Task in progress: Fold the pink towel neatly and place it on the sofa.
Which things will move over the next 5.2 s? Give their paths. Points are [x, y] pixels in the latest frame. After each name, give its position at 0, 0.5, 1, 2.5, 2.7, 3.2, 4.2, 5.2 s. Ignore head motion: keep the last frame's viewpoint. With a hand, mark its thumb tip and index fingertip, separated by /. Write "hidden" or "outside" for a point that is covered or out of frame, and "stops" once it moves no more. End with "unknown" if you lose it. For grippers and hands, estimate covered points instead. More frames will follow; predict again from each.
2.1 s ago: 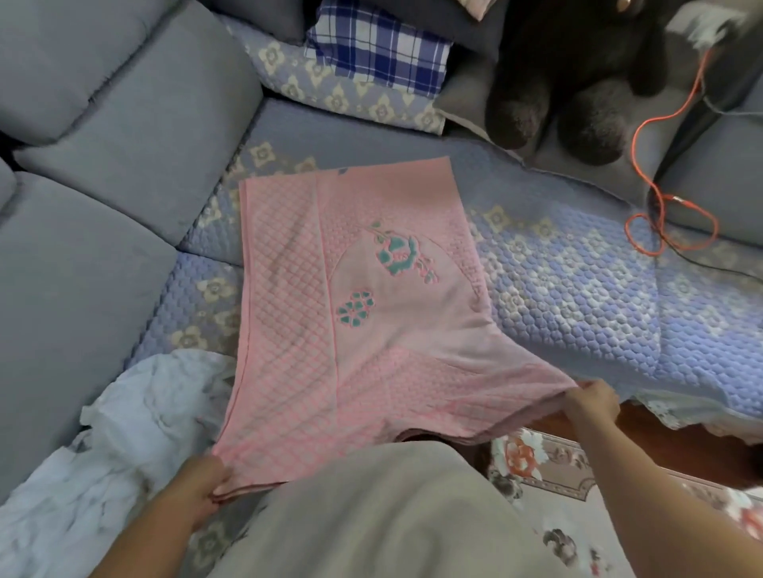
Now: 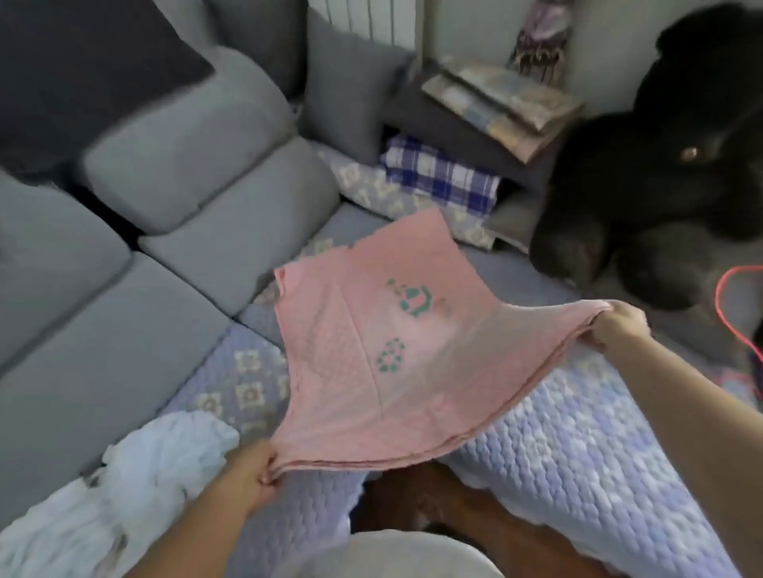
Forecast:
pink floral towel: [399, 346] [502, 355] [512, 338] [386, 306] [381, 305] [380, 302] [431, 323] [440, 329]
left hand: [267, 470]/[277, 459] [520, 498]/[510, 481] [524, 468]/[528, 465] [306, 355]/[304, 347] [305, 354]/[303, 347] [303, 356]/[304, 346] [313, 344]/[312, 341] [314, 344]/[313, 340]
right hand: [585, 317]/[585, 309] [728, 320]/[730, 319] [658, 434]/[653, 438] [315, 341]/[309, 340] [311, 339]/[309, 341] [301, 349]/[298, 350] [395, 246]/[398, 243] [457, 208]/[455, 202]

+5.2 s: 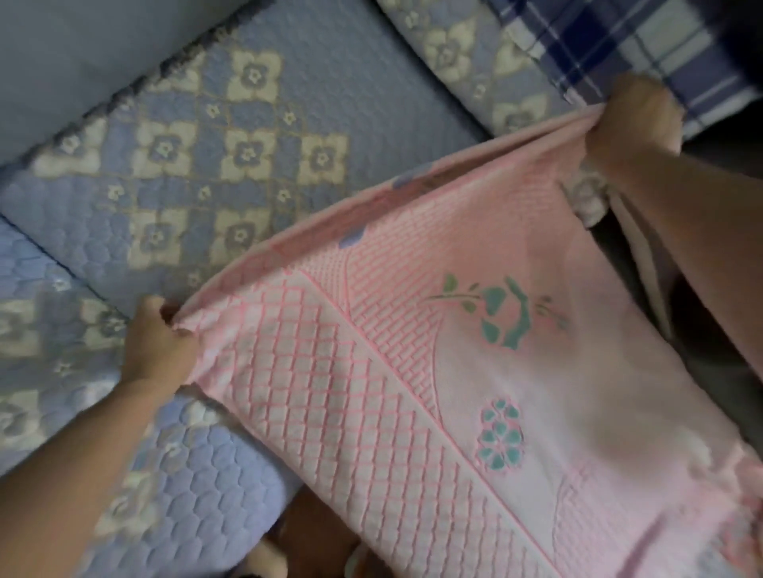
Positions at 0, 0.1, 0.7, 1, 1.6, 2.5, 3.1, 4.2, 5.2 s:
pink floral towel: [459, 375] [494, 406] [574, 513] [621, 536] [600, 501] [670, 567] [620, 509] outside outside
left hand: [182, 330]/[181, 318] [181, 379]/[187, 379] outside outside outside outside outside outside outside
right hand: [626, 126]/[625, 104] [652, 170]/[657, 147] [752, 503]/[737, 485] outside outside outside outside outside outside

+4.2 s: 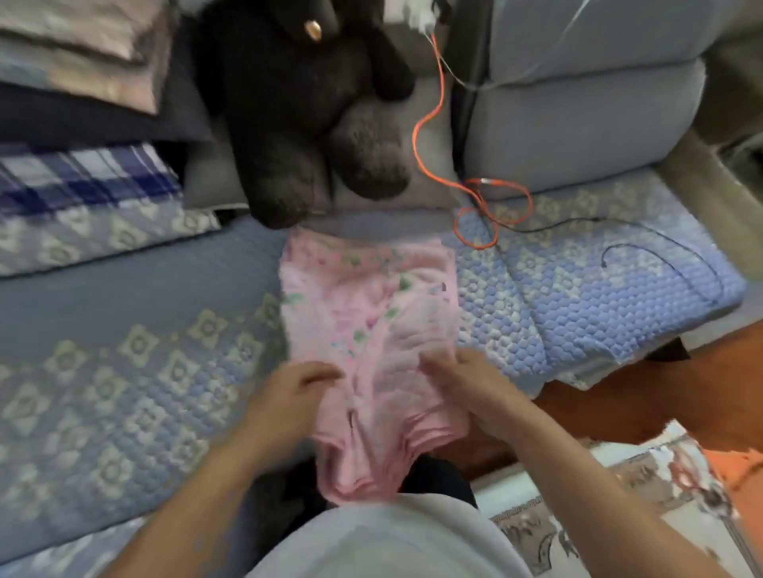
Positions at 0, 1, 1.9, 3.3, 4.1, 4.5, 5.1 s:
pink floral towel: [372, 352] [366, 349] [355, 355] [364, 364] outside outside outside
left hand: [333, 386]/[348, 382] [336, 349]/[353, 362] [368, 365]/[368, 389] [361, 441]/[367, 426] unknown
right hand: [420, 355]/[413, 370] [396, 354]/[389, 372] [363, 365]/[344, 379] unknown

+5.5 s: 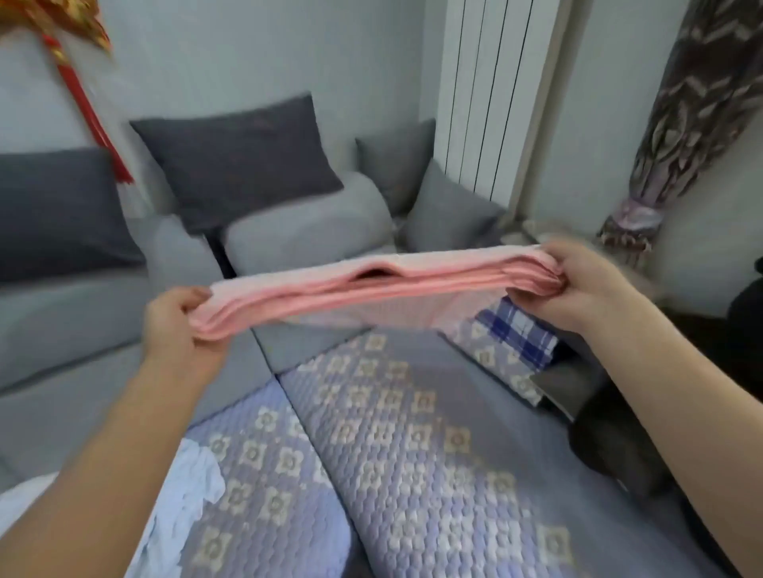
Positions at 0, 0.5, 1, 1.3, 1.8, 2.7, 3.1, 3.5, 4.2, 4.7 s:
pink floral towel: [381, 292] [434, 473] [441, 483] [468, 516] [424, 444] [402, 439] [410, 441] [412, 449] [413, 436] [457, 398]
left hand: [218, 301]/[211, 292] outside outside outside [351, 430]/[362, 433] [334, 424]/[335, 429] [384, 437]/[382, 422] [384, 435]/[379, 421] [371, 458]/[368, 470] [458, 393]/[454, 388]
right hand: [523, 260]/[521, 253] outside [546, 527]/[550, 542] outside [473, 371]/[473, 375] [455, 379]/[462, 382] [435, 372]/[443, 363] [428, 386]/[435, 380] [424, 464]/[419, 452] [489, 412]/[479, 415]

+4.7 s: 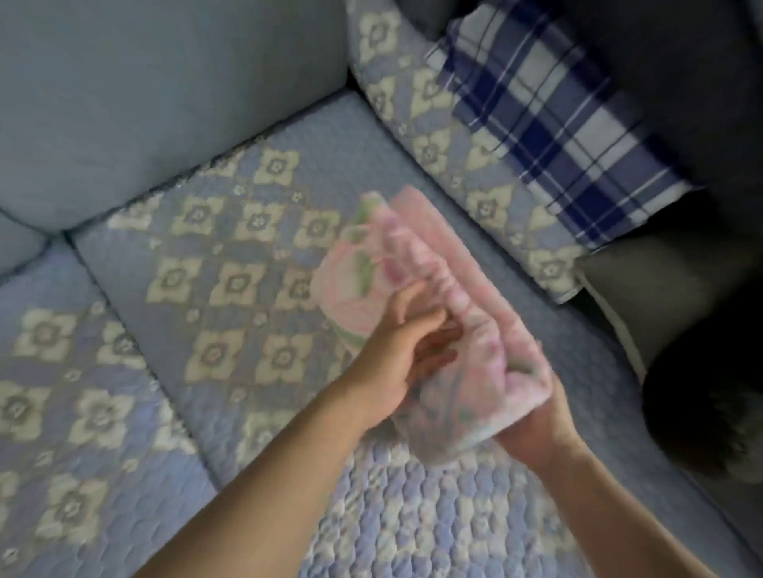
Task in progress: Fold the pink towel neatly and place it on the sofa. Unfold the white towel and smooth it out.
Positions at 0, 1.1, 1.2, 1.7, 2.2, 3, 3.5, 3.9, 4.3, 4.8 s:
pink floral towel: [441, 322] [418, 351] [416, 349] [406, 348] [404, 348] [375, 265] [369, 268] [362, 250] [394, 238] [394, 238]
left hand: [446, 323]/[435, 297] [467, 263]/[463, 263] [479, 261]/[465, 259] [463, 261]/[469, 246] [475, 305]/[479, 277] [353, 138]/[320, 124] [378, 217]/[377, 188] [289, 295]/[281, 269] outside outside
right hand: [503, 347]/[476, 341] [535, 349]/[544, 349] [538, 352]/[562, 352] [546, 343]/[534, 358] [491, 328]/[513, 316] [473, 254]/[471, 274] [403, 265]/[428, 242] [368, 286]/[389, 246] [147, 539]/[178, 510] outside

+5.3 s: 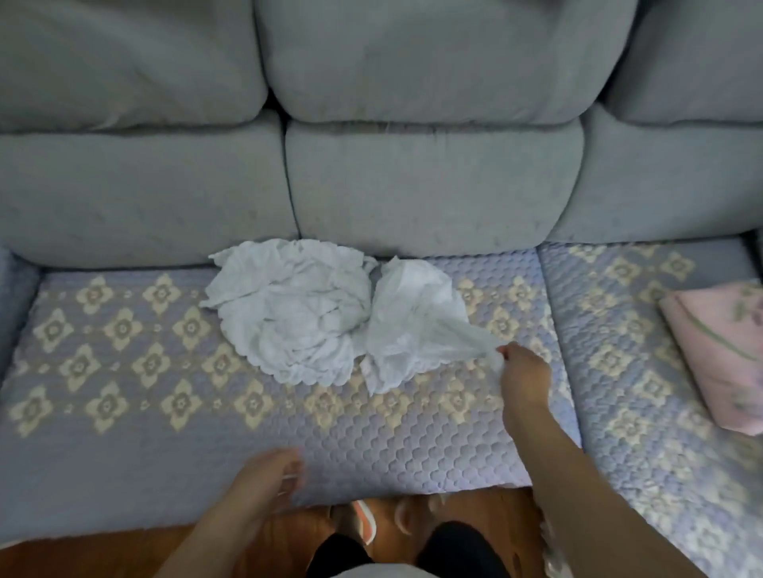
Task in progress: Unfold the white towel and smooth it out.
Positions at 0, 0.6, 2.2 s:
white towel: [417, 324] [516, 318] [521, 314]
left hand: [299, 457]/[305, 464] [493, 365]/[495, 378] [324, 305]/[352, 283]

